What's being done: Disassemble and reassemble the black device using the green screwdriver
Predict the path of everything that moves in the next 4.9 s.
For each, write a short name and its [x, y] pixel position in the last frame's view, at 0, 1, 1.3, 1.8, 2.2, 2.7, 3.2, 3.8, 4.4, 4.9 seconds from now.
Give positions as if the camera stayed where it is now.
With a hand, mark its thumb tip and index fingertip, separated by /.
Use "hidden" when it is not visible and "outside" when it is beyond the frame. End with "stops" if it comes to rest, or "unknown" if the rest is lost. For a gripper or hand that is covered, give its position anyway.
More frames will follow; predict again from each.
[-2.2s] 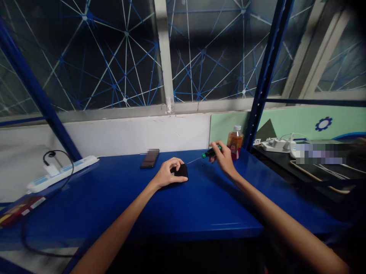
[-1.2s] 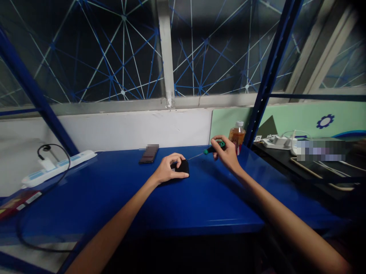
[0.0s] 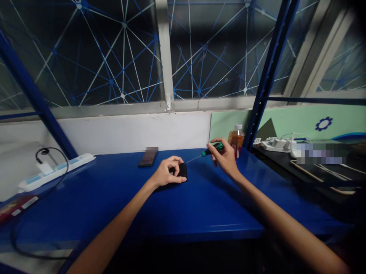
black rectangular device: [175, 174] [174, 173] [174, 173] [176, 176] [170, 179] stops
left hand: [185, 181]/[175, 177] [185, 178]/[174, 177] [185, 179]/[174, 177] [185, 183]/[176, 180] [188, 188]/[183, 183] [188, 170]/[187, 168] [185, 167]/[184, 168] [184, 165]/[184, 166] stops
right hand: [210, 146]/[212, 143] [212, 144]/[210, 146] [209, 147]/[210, 146] [210, 149]/[215, 145] [211, 152]/[215, 148] [207, 152]/[212, 147] [205, 151]/[210, 147] [205, 151]/[211, 147] [207, 147]/[213, 145] [205, 150]/[211, 146]

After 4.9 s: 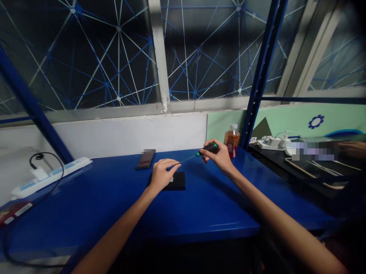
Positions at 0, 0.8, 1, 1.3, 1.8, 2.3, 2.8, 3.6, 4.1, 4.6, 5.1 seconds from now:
black rectangular device: [167, 181] [167, 181] [167, 182] [169, 172] [169, 169] stops
green and black screwdriver: [201, 152] [210, 151] [208, 152] [206, 152] [202, 155] stops
left hand: [180, 165]/[181, 165] [185, 191]/[188, 169] [185, 191]/[187, 172] [181, 177]/[179, 165] [178, 173]/[174, 164] [178, 172]/[173, 164] stops
right hand: [200, 150]/[207, 147] [210, 148]/[214, 145] [208, 148]/[213, 146] [205, 148]/[212, 145] [202, 151]/[208, 147] [201, 153]/[207, 148] [203, 152]/[207, 148] [205, 151]/[207, 142] [205, 151]/[207, 141] [207, 147]/[207, 146] [205, 148]/[205, 143]

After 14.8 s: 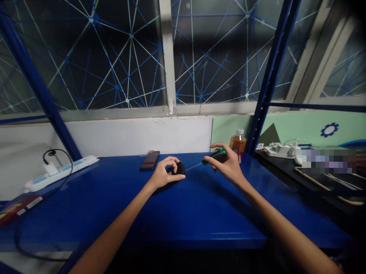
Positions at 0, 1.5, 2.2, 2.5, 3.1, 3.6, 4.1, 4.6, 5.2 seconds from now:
black rectangular device: [173, 172] [172, 172] [172, 172] [172, 172] [171, 181] stops
green and black screwdriver: [208, 160] [207, 158] [207, 159] [208, 160] [219, 157] [217, 158] [217, 158] [209, 162] [209, 162]
left hand: [184, 176]/[174, 174] [183, 174]/[175, 164] [183, 175]/[175, 166] [183, 175]/[175, 165] [188, 186]/[181, 176] [188, 189]/[182, 178] [189, 190]/[186, 179] [188, 178]/[188, 176] [188, 173]/[189, 174]
right hand: [206, 158]/[211, 148] [213, 154]/[212, 145] [211, 157]/[212, 143] [209, 155]/[210, 147] [222, 150]/[222, 150] [218, 152]/[220, 154] [219, 151]/[220, 154] [209, 154]/[211, 157] [210, 153]/[212, 157]

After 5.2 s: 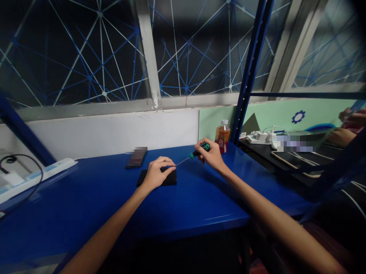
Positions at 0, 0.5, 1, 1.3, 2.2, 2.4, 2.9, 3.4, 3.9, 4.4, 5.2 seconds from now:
black rectangular device: [158, 178] [158, 178] [158, 178] [158, 178] [158, 178] [160, 175] [165, 170] [170, 172] [162, 175] [162, 172] [163, 172]
green and black screwdriver: [195, 154] [197, 152] [196, 152] [196, 152] [203, 146] [203, 146] [205, 145] [205, 145] [200, 149] stops
left hand: [175, 167]/[177, 167] [174, 165]/[176, 165] [174, 164]/[177, 165] [177, 169]/[178, 160] [172, 182]/[172, 169] [174, 176]/[172, 166] [175, 165]/[170, 161] [174, 164]/[177, 159] [174, 173]/[176, 170] [180, 167]/[177, 166] [182, 184]/[181, 164]
right hand: [195, 145]/[198, 149] [197, 143]/[200, 146] [197, 144]/[199, 146] [197, 144]/[200, 147] [206, 138]/[208, 141] [206, 138]/[208, 141] [206, 139]/[208, 141] [207, 139]/[209, 142] [202, 142]/[205, 145] stops

